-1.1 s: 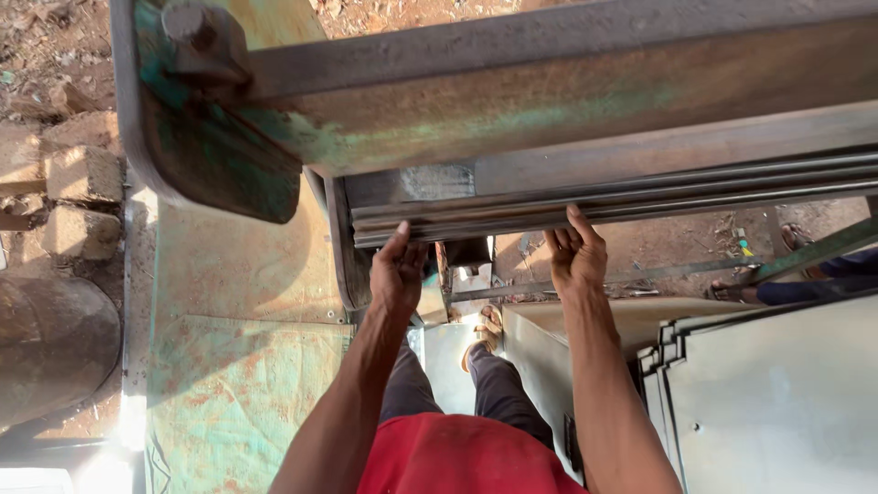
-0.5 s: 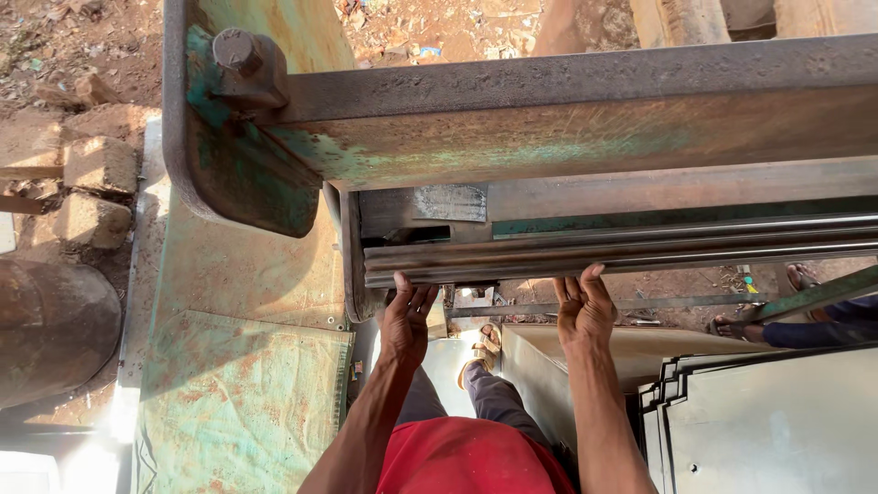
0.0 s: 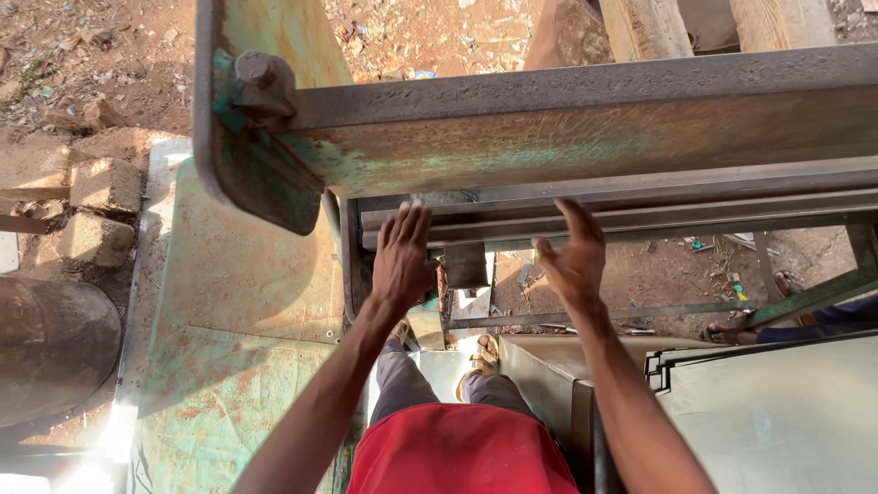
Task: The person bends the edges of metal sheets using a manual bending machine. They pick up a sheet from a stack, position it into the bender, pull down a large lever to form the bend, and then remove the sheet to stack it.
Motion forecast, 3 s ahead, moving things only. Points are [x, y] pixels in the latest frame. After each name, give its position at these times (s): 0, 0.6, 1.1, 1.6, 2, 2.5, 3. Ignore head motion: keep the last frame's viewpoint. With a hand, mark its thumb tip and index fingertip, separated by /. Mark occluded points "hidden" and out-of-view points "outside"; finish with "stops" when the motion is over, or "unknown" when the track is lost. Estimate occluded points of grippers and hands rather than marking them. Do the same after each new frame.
long folded metal sheet: [620, 214] [627, 207] [633, 241] [627, 228] [612, 206] [615, 205] [618, 196]
left hand: [429, 257]/[424, 212] [407, 238]/[424, 205] [395, 269]/[417, 262] [405, 260]/[407, 272] [437, 242]/[436, 254] [432, 232]/[418, 265] [422, 229]/[414, 233]
right hand: [534, 232]/[557, 200] [538, 248]/[545, 189] [581, 262]/[570, 258] [574, 237]/[566, 245] [529, 229]/[535, 231] [523, 227]/[527, 229] [527, 222]/[527, 228]

